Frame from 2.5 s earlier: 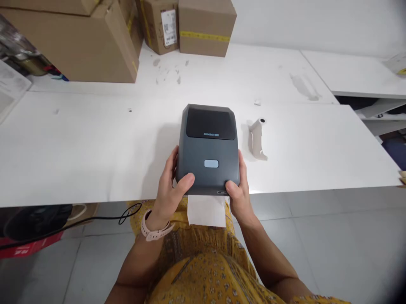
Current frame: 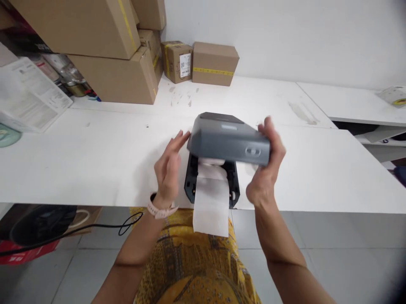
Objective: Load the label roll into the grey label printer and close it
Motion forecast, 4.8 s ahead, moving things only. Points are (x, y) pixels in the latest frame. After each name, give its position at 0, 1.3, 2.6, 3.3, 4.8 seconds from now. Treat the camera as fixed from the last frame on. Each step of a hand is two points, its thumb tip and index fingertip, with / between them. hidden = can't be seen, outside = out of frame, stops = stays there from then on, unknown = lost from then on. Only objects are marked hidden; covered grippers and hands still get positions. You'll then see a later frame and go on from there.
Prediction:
large white label roll: (212, 169) (219, 152) (247, 143) stops
small white paper roll: (260, 145) (260, 145) (285, 141) (206, 166) (212, 165)
left hand: (180, 157)/(187, 137) (192, 161)/(188, 136) (193, 160)/(190, 136) (194, 160)/(191, 137) (202, 159)/(194, 137)

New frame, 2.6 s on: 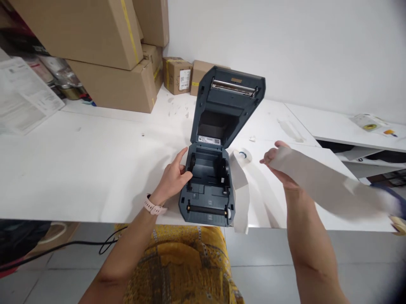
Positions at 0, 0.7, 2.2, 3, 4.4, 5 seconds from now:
grey label printer with hinged lid: (212, 156) (212, 156) (212, 156) (213, 150) (211, 177) (210, 179)
small white paper roll: (278, 158) (201, 179) (208, 179) stops
left hand: (188, 173)/(187, 147) (190, 173)/(188, 149) (198, 172)/(191, 149) (216, 251)/(217, 210) (211, 240)/(214, 254) (217, 234)/(219, 250)
right hand: (288, 153)/(261, 144) (202, 184)/(202, 185) (202, 220)/(196, 203) (291, 57)/(247, 66) (229, 206)/(219, 192) (223, 208)/(213, 195)

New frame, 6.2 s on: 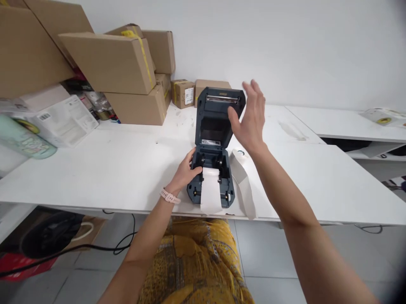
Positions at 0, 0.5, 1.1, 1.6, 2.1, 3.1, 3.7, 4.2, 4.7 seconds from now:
grey label printer with hinged lid: (213, 152) (212, 152) (212, 152) (212, 152) (212, 152) (212, 152) (213, 150) (212, 172) (212, 172)
large white label roll: (239, 156) (239, 156) (239, 156) (241, 154) (231, 148) (210, 164) stops
small white paper roll: (211, 172) (209, 172) (262, 177) (259, 178) stops
left hand: (202, 167)/(196, 148) (192, 168)/(193, 145) (193, 167)/(194, 148) (193, 167)/(194, 146) (192, 169)/(192, 146) (195, 167)/(191, 152) (218, 220)/(219, 202) (194, 215)/(191, 200) (200, 183)/(188, 165)
right hand: (230, 109)/(233, 95) (210, 175)/(202, 165) (264, 181)/(261, 173) (245, 165)/(238, 148) (227, 157)/(223, 145) (199, 215)/(197, 189) (254, 86)/(240, 85) (231, 195)/(221, 181) (227, 193)/(236, 173)

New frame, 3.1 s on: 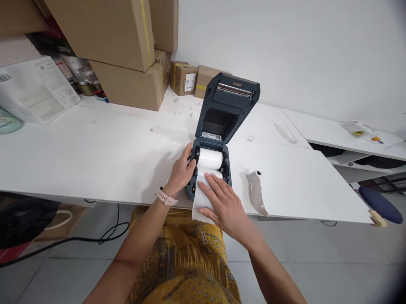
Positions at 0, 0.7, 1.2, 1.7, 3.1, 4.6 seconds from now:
grey label printer with hinged lid: (214, 144) (213, 144) (213, 167) (211, 167) (212, 168) (214, 147)
left hand: (194, 160)/(191, 144) (218, 217)/(220, 198) (196, 212)/(196, 197) (202, 178)/(188, 158) (209, 212)/(203, 229) (196, 161)/(194, 145)
right hand: (197, 210)/(197, 183) (275, 78)/(256, 75) (235, 193)/(226, 178) (229, 190)/(236, 169) (215, 183)/(212, 180) (249, 96)/(262, 78)

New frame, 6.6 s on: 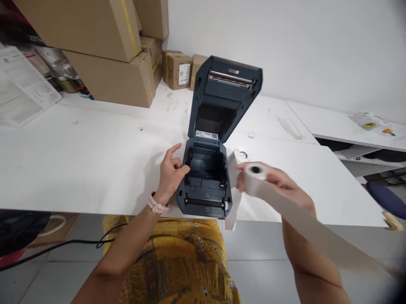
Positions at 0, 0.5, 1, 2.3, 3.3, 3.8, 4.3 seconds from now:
grey label printer with hinged lid: (208, 150) (208, 150) (208, 150) (208, 150) (208, 150) (208, 150) (211, 171)
small white paper roll: (254, 177) (203, 174) (202, 174) (205, 181) (205, 173) stops
left hand: (187, 167)/(181, 145) (187, 168)/(187, 151) (190, 169)/(187, 149) (192, 171)/(188, 152) (222, 231)/(213, 194) (222, 246)/(217, 212) (158, 229)/(160, 206)
right hand: (260, 185)/(234, 170) (203, 177)/(201, 172) (201, 187)/(197, 182) (204, 202)/(197, 179) (212, 202)/(200, 180) (319, 55)/(294, 42) (246, 200)/(222, 176)

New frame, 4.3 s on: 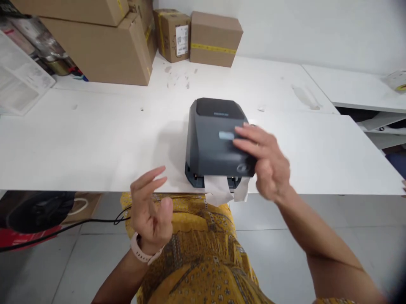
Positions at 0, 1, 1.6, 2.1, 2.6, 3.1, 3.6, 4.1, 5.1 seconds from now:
grey label printer with hinged lid: (219, 142) (214, 147) (213, 147) (221, 139) (213, 128) (216, 129) (214, 118) stops
small white paper roll: (212, 148) (212, 148) (212, 148) (212, 148) (212, 148) (212, 148) (212, 148) (211, 147) (293, 137)
left hand: (169, 198)/(169, 175) (221, 192)/(216, 218) (179, 184)/(189, 193) (186, 138)/(179, 122) (201, 141)/(190, 118) (202, 141)/(190, 118) (201, 140)/(190, 117) (201, 142)/(190, 118) (197, 141)/(186, 117)
right hand: (262, 163)/(233, 141) (235, 177)/(223, 153) (213, 176)/(216, 162) (276, 181)/(279, 114) (237, 90)/(231, 69) (214, 147)/(197, 112) (208, 137)/(197, 102) (208, 133)/(211, 139) (291, 142)/(288, 116)

